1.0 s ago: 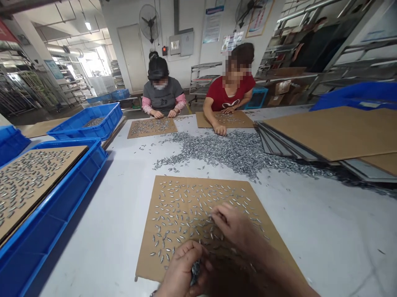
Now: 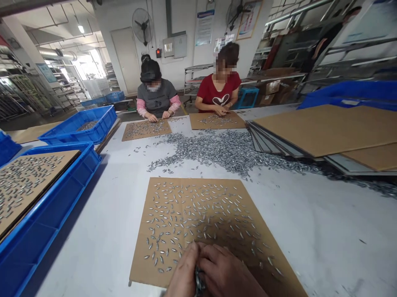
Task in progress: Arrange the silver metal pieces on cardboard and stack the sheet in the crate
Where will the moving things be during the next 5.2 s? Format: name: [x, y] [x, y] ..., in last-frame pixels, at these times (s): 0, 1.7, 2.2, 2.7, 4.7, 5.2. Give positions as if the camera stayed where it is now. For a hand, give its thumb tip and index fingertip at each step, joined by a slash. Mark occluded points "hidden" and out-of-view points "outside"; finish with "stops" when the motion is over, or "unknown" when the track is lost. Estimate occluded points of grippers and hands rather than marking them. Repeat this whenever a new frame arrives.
handful of silver metal pieces: [198, 280] [183, 271] [182, 272] [182, 273] hidden [170, 266]
left hand: [210, 283]/[195, 250] [185, 248]/[188, 255] unknown
right hand: [203, 272]/[193, 269] [199, 213]/[201, 220] unknown

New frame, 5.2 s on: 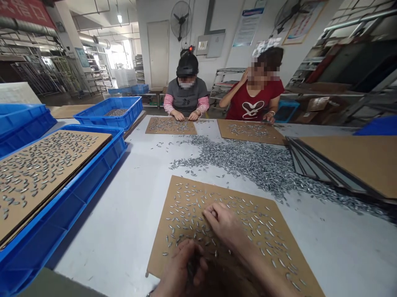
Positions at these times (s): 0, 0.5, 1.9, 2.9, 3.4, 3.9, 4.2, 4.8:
handful of silver metal pieces: [192, 267] hidden [190, 268] [193, 264] [185, 259] [177, 255] [173, 253] [178, 255]
right hand: [206, 214]/[207, 222] [208, 266]/[198, 266] [204, 211]/[199, 213] [204, 255]/[196, 258] [195, 259]/[191, 264] [189, 235]/[188, 241] [188, 201]/[189, 207] [185, 248]/[181, 252]

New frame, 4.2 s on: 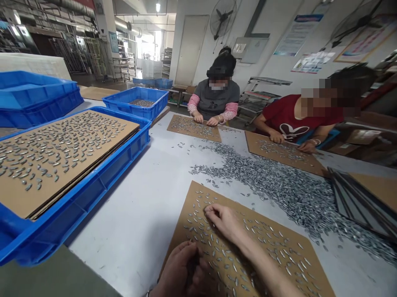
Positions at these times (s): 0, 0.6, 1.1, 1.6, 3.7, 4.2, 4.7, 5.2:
handful of silver metal pieces: [193, 266] [200, 271] [196, 266] hidden [201, 263] [201, 258] [202, 266] hidden
left hand: [198, 242]/[198, 254] [201, 241]/[208, 257] [193, 230]/[206, 247] unknown
right hand: [209, 212]/[208, 217] [204, 262]/[199, 266] [202, 264]/[199, 273] [213, 250]/[211, 258] [213, 237]/[211, 244] [215, 207]/[214, 213] [208, 268]/[198, 262] [210, 271]/[200, 268]

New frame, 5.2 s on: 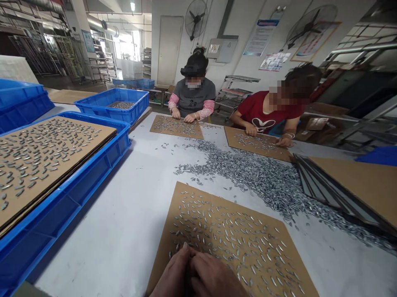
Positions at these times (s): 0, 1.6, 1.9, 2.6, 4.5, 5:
handful of silver metal pieces: hidden [194, 283] [192, 266] [187, 236] [200, 249] [202, 250]
right hand: [198, 278]/[189, 277] [200, 278]/[191, 279] [232, 285]/[216, 273] [218, 210]/[216, 214] [216, 199]/[215, 201] [211, 245]/[204, 249]

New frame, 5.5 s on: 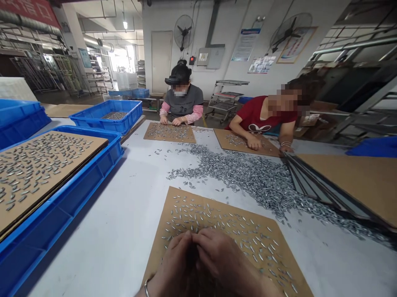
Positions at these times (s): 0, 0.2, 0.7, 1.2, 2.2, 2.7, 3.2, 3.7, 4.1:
left hand: [193, 232]/[199, 244] [198, 236]/[200, 244] [194, 230]/[194, 240] [191, 228]/[190, 242] [197, 235]/[193, 241] unknown
right hand: [202, 246]/[193, 249] [202, 243]/[195, 246] [205, 200]/[204, 204] [202, 205]/[202, 210] [227, 208]/[229, 212] [201, 250]/[196, 252] [194, 231]/[194, 240] [197, 202]/[198, 206] [193, 200]/[193, 203]

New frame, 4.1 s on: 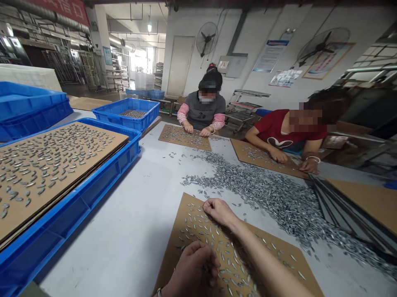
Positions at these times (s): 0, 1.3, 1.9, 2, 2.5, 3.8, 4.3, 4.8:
handful of silver metal pieces: [207, 268] [207, 264] [211, 277] [210, 276] [209, 274] hidden [207, 274] [209, 271]
left hand: [215, 251]/[211, 256] [212, 242]/[213, 257] [224, 261]/[220, 268] [222, 259]/[218, 267] [216, 257]/[212, 257] unknown
right hand: [208, 209]/[207, 212] [214, 261]/[202, 256] [218, 250]/[218, 261] [215, 249]/[217, 261] [220, 214]/[218, 214] unknown

